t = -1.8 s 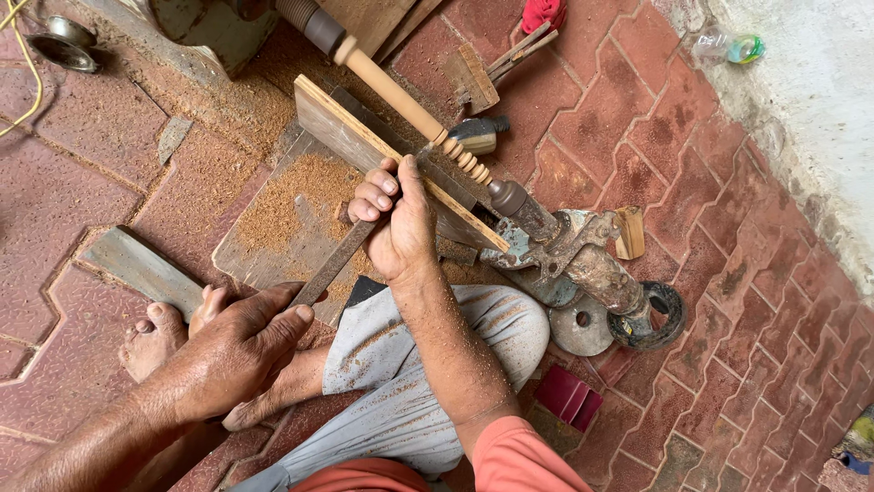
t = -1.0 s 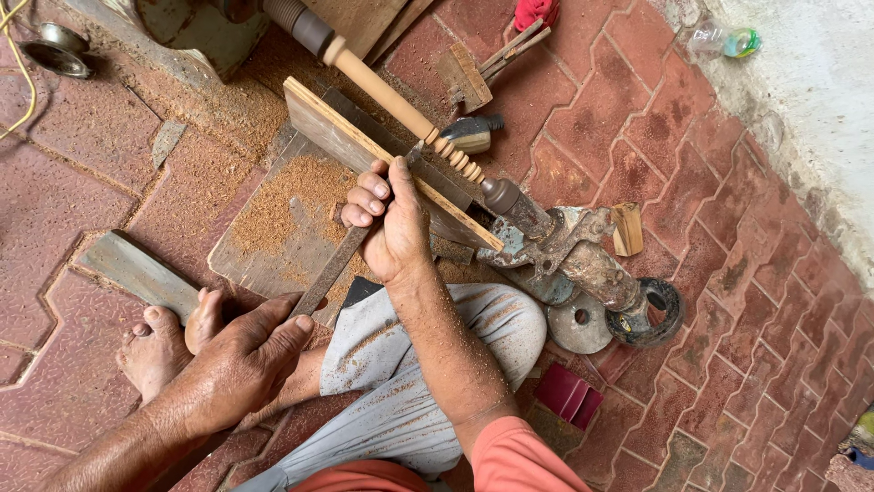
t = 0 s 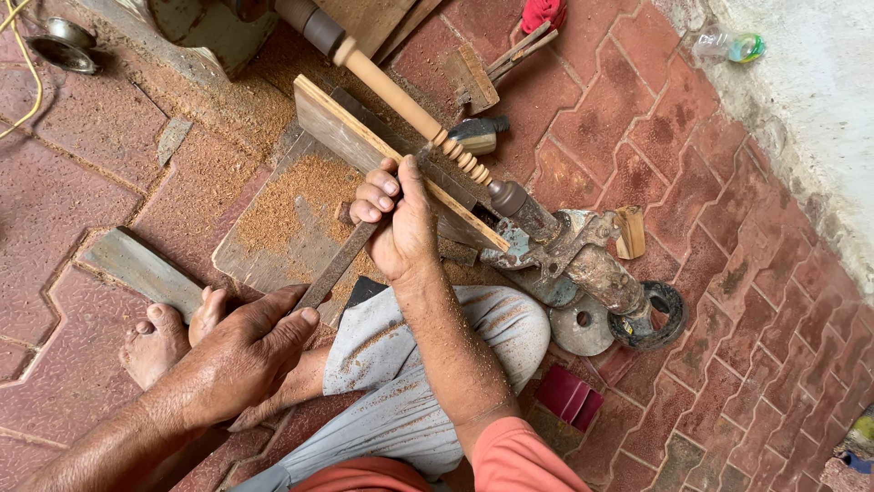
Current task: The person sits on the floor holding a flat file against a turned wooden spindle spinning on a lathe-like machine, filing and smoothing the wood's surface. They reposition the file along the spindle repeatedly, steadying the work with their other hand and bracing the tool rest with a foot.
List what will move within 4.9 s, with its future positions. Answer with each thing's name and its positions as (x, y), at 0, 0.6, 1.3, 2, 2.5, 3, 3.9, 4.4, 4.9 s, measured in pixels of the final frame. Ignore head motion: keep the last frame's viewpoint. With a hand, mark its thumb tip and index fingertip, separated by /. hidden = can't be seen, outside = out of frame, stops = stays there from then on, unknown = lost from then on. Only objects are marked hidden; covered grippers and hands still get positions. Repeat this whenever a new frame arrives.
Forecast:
long flat metal file: (345, 254) (344, 252) (338, 250) (339, 252) (322, 245) (336, 249) stops
left hand: (313, 319)/(301, 296) (310, 315)/(296, 294) (296, 317)/(287, 291) (304, 316)/(289, 291) (274, 305)/(269, 290) (292, 315)/(284, 298) (295, 312)/(284, 288) (294, 311)/(288, 285) (295, 305)/(286, 285)

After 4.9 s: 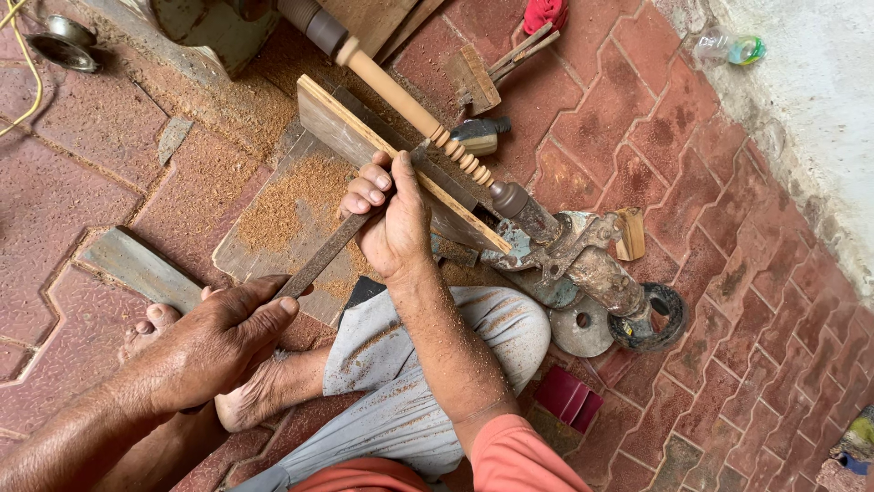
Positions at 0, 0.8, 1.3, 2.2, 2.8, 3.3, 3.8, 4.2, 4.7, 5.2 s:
left hand: (294, 305)/(286, 285) (293, 315)/(282, 294) (289, 315)/(279, 293) (294, 310)/(280, 291) (295, 314)/(284, 291) (295, 314)/(291, 290) (301, 322)/(299, 309) (298, 318)/(286, 295) (290, 317)/(281, 295) (291, 315)/(282, 290)

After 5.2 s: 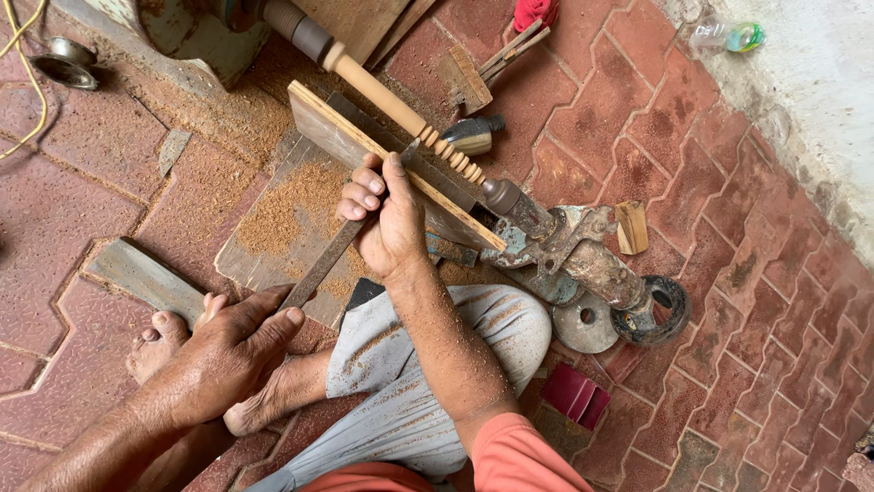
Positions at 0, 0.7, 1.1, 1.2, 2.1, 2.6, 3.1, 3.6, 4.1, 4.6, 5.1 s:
long flat metal file: (336, 249) (338, 253) (337, 252) (337, 252) (330, 248) (329, 247) (334, 250) (332, 251) (316, 243) (341, 253) (344, 252)
left hand: (295, 321)/(286, 296) (308, 327)/(306, 314) (305, 323)/(300, 311) (302, 322)/(293, 302) (294, 311)/(291, 293) (293, 312)/(286, 296) (296, 323)/(286, 296) (293, 324)/(287, 299) (275, 313)/(266, 284) (298, 359)/(298, 295) (299, 356)/(299, 292)

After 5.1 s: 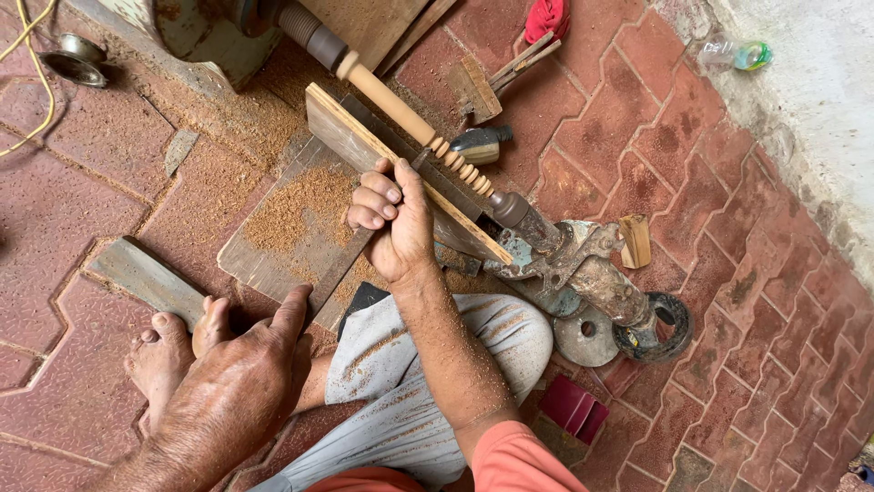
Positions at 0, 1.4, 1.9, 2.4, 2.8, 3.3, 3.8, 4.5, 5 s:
left hand: (301, 359)/(302, 293) (294, 358)/(302, 290) (300, 358)/(305, 294) (302, 358)/(306, 292) (296, 355)/(300, 295) (290, 352)/(297, 288) (296, 355)/(305, 291) (323, 360)/(308, 299) (309, 351)/(302, 309)
right hand: (403, 159)/(386, 168) (400, 157)/(384, 171) (400, 156)/(383, 170) (397, 156)/(381, 169) (399, 155)/(381, 168) (398, 155)/(380, 167) (400, 154)/(382, 167) (389, 158)/(369, 171) (400, 167)/(373, 172)

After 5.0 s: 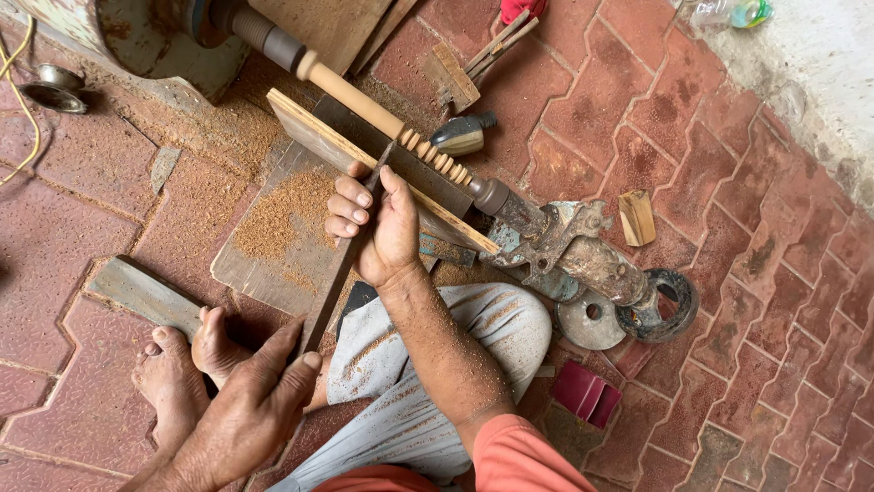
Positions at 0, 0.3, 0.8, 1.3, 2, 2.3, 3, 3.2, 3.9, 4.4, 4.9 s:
long flat metal file: (341, 264) (334, 265) (324, 261) (325, 263) (326, 262) (326, 261) (312, 254) (293, 231) (138, 26) (229, 166) (310, 255)
left hand: (311, 356)/(302, 315) (289, 339)/(316, 350) (288, 349)/(296, 331) (291, 341)/(307, 343) (293, 339)/(307, 343) (294, 337)/(307, 340) (274, 329)/(277, 312) (263, 319)/(254, 300) (142, 127)/(83, 135) (174, 273)/(140, 269) (268, 328)/(276, 318)
right hand: (387, 165)/(359, 173) (389, 165)/(363, 175) (386, 167)/(360, 178) (386, 165)/(364, 180) (389, 165)/(367, 179) (389, 163)/(367, 179) (388, 189)/(363, 185) (442, 226)/(448, 220) (439, 146)/(434, 135) (451, 168)/(457, 155) (400, 166)/(368, 158)

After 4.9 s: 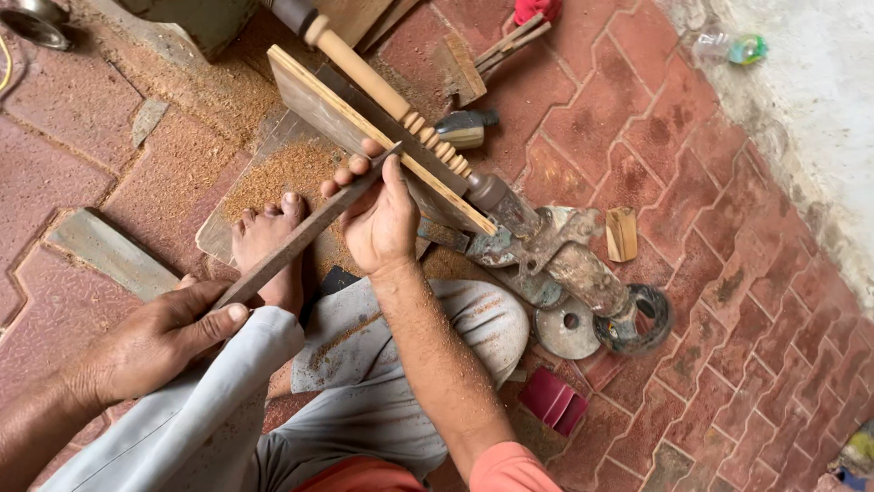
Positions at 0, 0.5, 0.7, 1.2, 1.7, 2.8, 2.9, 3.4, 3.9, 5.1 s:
long flat metal file: (296, 238) (295, 232) (294, 233) (284, 226) (288, 234) (282, 223) (278, 222) (282, 226) (287, 227) (288, 217)
left hand: (244, 309)/(253, 299) (237, 305)/(252, 295) (238, 305)/(255, 295) (219, 287)/(229, 287) (227, 305)/(241, 294) (215, 288)/(226, 288) (211, 284)/(223, 283) (216, 291)/(229, 287) (224, 295)/(238, 293) (226, 283)/(238, 281)
right hand: (399, 158)/(368, 147) (386, 143)/(355, 140) stops

